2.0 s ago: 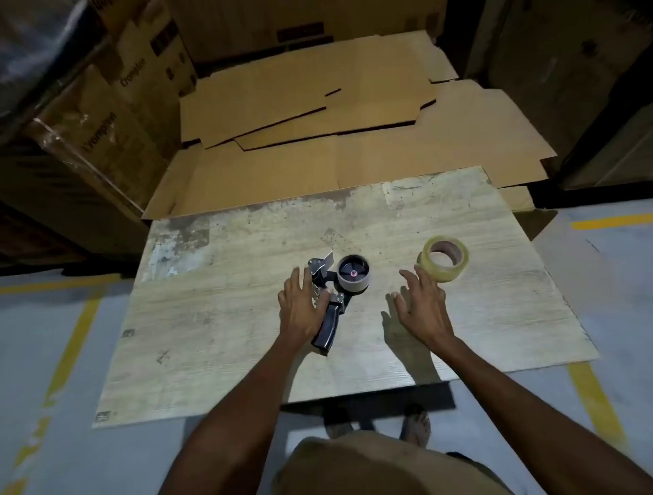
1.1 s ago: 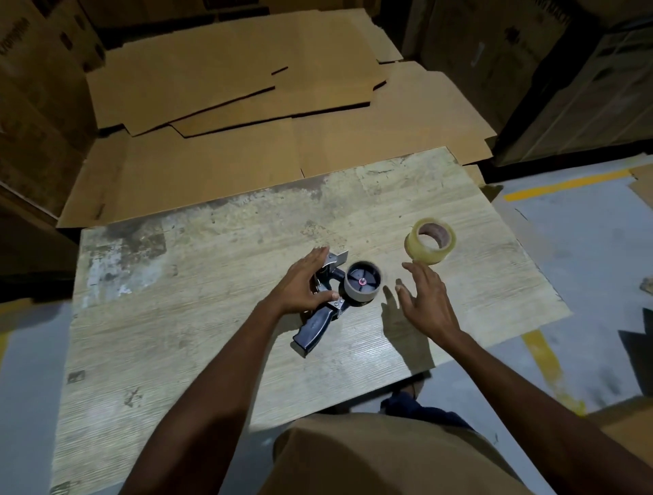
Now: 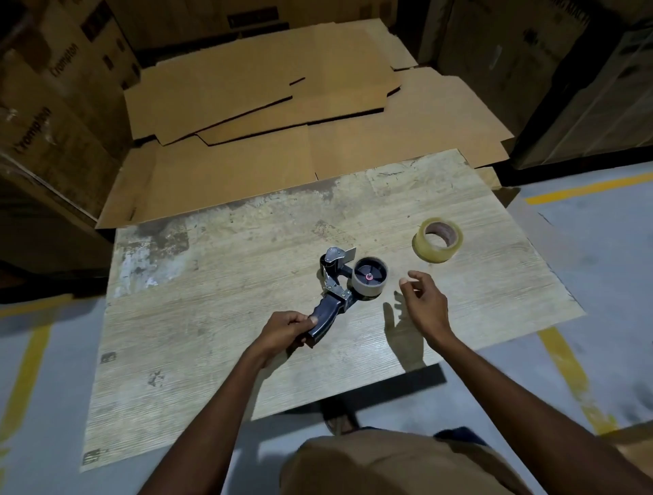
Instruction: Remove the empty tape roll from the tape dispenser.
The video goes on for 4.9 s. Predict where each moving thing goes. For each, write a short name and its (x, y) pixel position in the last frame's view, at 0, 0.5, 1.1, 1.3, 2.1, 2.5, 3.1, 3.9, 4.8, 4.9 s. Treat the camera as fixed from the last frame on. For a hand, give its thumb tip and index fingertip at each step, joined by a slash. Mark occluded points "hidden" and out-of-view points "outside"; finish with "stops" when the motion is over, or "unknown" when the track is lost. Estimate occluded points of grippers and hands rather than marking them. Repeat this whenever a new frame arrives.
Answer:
black handheld tape dispenser: (340, 290) (376, 280) (402, 289) (402, 290) (412, 298) (419, 308) (436, 280) (423, 284) (361, 280) (358, 280)
empty cardboard tape core: (369, 277) (403, 287) (421, 294) (421, 294) hidden hidden (448, 244) (434, 263) (382, 256) (383, 258)
left hand: (316, 321)/(311, 333) (356, 308)/(348, 303) (391, 330)/(379, 319) (392, 335)/(383, 322) (354, 290)/(331, 247) (370, 288)/(352, 244) (369, 276)/(363, 251) (366, 266)/(367, 243) (326, 270)/(341, 245) (325, 268)/(341, 241)
right hand: (404, 281)/(407, 276) (403, 288)/(381, 310) (401, 283)/(388, 310) (398, 286)/(388, 310) (416, 293)/(408, 314) (421, 299)/(421, 329) (434, 299)/(462, 293) (430, 282)/(421, 306) (369, 290)/(376, 288) (369, 292)/(371, 287)

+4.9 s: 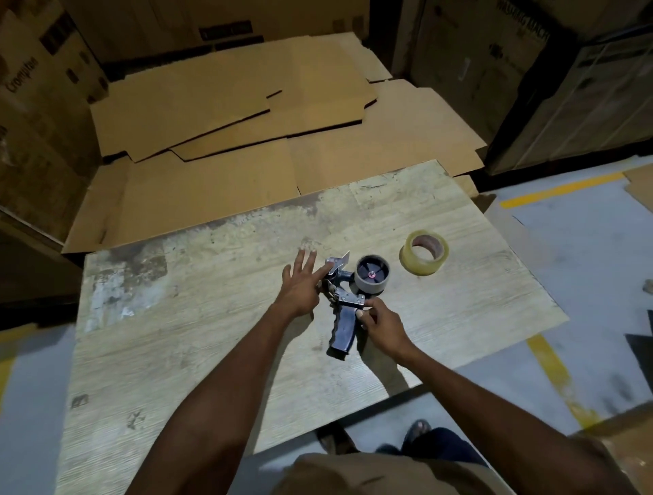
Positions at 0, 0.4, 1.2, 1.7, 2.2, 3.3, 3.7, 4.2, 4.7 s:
empty cardboard tape core: (372, 275) (372, 275) (381, 295) (380, 300) stops
left hand: (314, 287)/(329, 258) (326, 283)/(318, 268) (327, 287)/(313, 277) (345, 263)/(323, 281) (352, 260)/(337, 298) (351, 256)/(342, 290) (351, 256)/(341, 290) (355, 260)/(337, 294) (359, 260)/(343, 303)
right hand: (361, 311)/(362, 305) (391, 294)/(393, 275) (375, 313)/(388, 269) (372, 320)/(382, 274) (370, 312)/(375, 274) (375, 317)/(378, 284) (370, 313)/(380, 281) (370, 315)/(380, 278) (370, 319)/(375, 278)

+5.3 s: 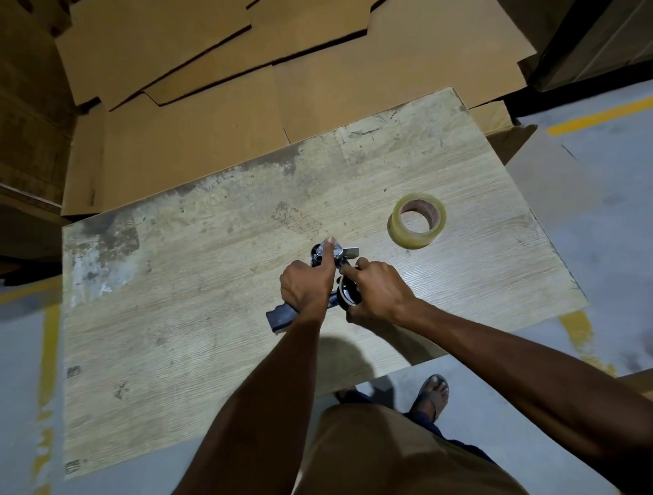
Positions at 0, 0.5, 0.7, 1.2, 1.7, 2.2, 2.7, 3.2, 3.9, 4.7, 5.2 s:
black handheld tape dispenser: (328, 288) (329, 288) (331, 287) (331, 288) (317, 274) stops
empty cardboard tape core: (352, 290) (360, 289) (361, 289) (361, 287) (346, 273) (343, 277) (345, 277) (346, 276) (349, 282) stops
left hand: (330, 239)/(313, 278) (331, 241)/(313, 279) (331, 241)/(311, 278) (334, 238)/(317, 280) (322, 229)/(304, 269) (322, 227)/(302, 265) (325, 227)/(305, 265) (332, 228)/(306, 265) stops
right hand: (351, 313)/(346, 273) (355, 302)/(370, 257) (353, 300)/(379, 263) (345, 301)/(370, 259) (323, 288)/(352, 253) (323, 287)/(346, 256) (325, 284)/(348, 257) (328, 283)/(353, 257) (336, 299)/(344, 257) (336, 300)/(343, 257) (328, 297)/(354, 258)

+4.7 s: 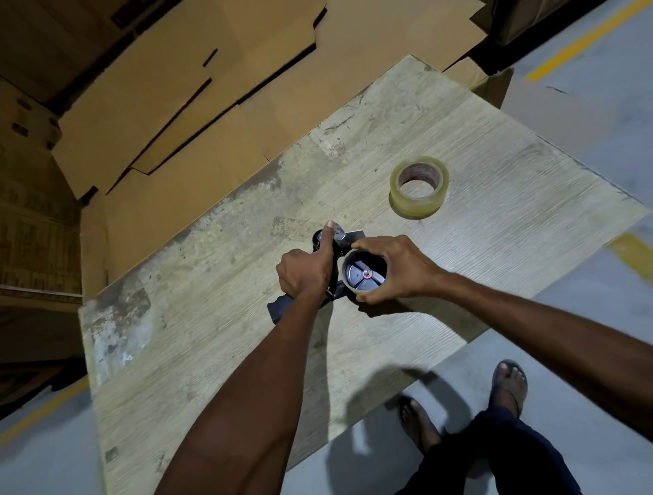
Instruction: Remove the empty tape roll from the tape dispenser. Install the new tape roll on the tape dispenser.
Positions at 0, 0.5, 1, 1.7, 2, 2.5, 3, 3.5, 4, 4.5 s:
black handheld tape dispenser: (331, 276) (330, 276) (332, 274) (337, 276) (337, 278) (331, 274) (325, 278) (317, 266) (310, 274) (308, 288)
empty cardboard tape core: (365, 272) (364, 270) (362, 267) (399, 214) (423, 219) (477, 232) (474, 236) (470, 239) stops
full yellowish tape roll: (418, 187) (418, 187) (418, 187) (418, 187) (418, 187) (418, 187) (418, 187) (412, 187) (394, 208) (378, 221)
left hand: (331, 222)/(318, 268) (331, 222)/(317, 269) (331, 222)/(317, 268) (332, 219)/(319, 268) (329, 220)/(315, 269) (307, 226)/(309, 274) (304, 227)/(304, 271) (299, 224)/(304, 270) (302, 220)/(306, 270) (314, 215)/(312, 188)
right hand: (357, 293)/(351, 246) (347, 292)/(362, 242) (348, 290)/(356, 242) (375, 239)/(400, 184) (395, 240)/(430, 190) (450, 254)/(498, 215) (424, 234)/(463, 178) (397, 215)/(416, 149) (388, 243)/(400, 162) (383, 266)/(370, 177)

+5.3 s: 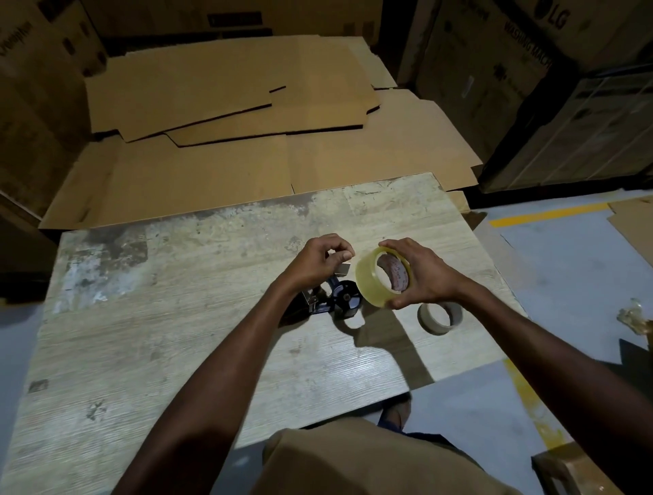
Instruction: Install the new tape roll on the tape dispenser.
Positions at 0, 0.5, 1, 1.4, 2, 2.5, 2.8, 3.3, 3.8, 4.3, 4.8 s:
black handheld tape dispenser: (321, 299) (318, 295) (314, 297) (314, 297) (313, 296) (313, 292) (312, 290) (315, 290) (315, 292) (316, 292) (320, 284)
full yellowish tape roll: (384, 276) (360, 290) (348, 291) (346, 291) (344, 292) (347, 289) stops
left hand: (346, 253)/(349, 257) (300, 264)/(295, 274) (299, 272)/(291, 295) (300, 274)/(293, 296) (299, 274)/(297, 295) (322, 281)/(305, 295) (334, 277)/(308, 294) (336, 281)/(309, 295) (336, 280)/(305, 291) (303, 293)/(291, 304) (303, 294)/(291, 304)
right hand: (388, 306)/(380, 244) (363, 318)/(362, 258) (352, 320)/(348, 262) (347, 319)/(342, 264) (352, 319)/(345, 266) (363, 271)/(365, 270) (366, 278)/(373, 285) (365, 282)/(378, 298) (365, 282)/(380, 295) (355, 284)/(364, 277) (379, 272)/(383, 270)

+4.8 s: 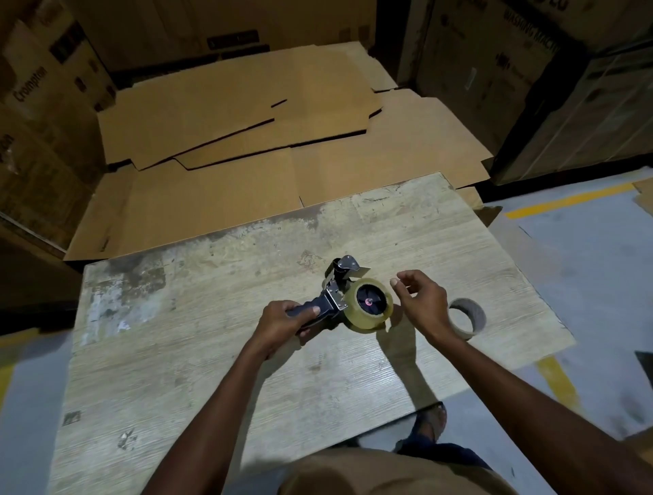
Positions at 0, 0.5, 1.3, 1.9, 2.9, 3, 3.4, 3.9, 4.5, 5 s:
black handheld tape dispenser: (335, 299) (378, 284) (422, 292) (387, 304) (338, 321) stops
full yellowish tape roll: (367, 304) (396, 293) (438, 299) (412, 315) (372, 321) (373, 319) (372, 319) stops
left hand: (318, 310)/(308, 321) (363, 306)/(352, 305) (408, 327)/(396, 323) (373, 323)/(361, 327) (311, 326)/(302, 341) (307, 311)/(296, 322) (339, 276)/(320, 292) (346, 274)/(324, 298) (344, 276)/(328, 301) (320, 283)/(320, 311)
right hand: (394, 282)/(398, 279) (413, 266)/(412, 270) (446, 275)/(448, 291) (417, 287)/(418, 277) (383, 317)/(394, 299) (381, 320)/(393, 299) (369, 333)/(385, 295) (361, 344)/(381, 290) (356, 343)/(374, 290) (368, 346)/(366, 288)

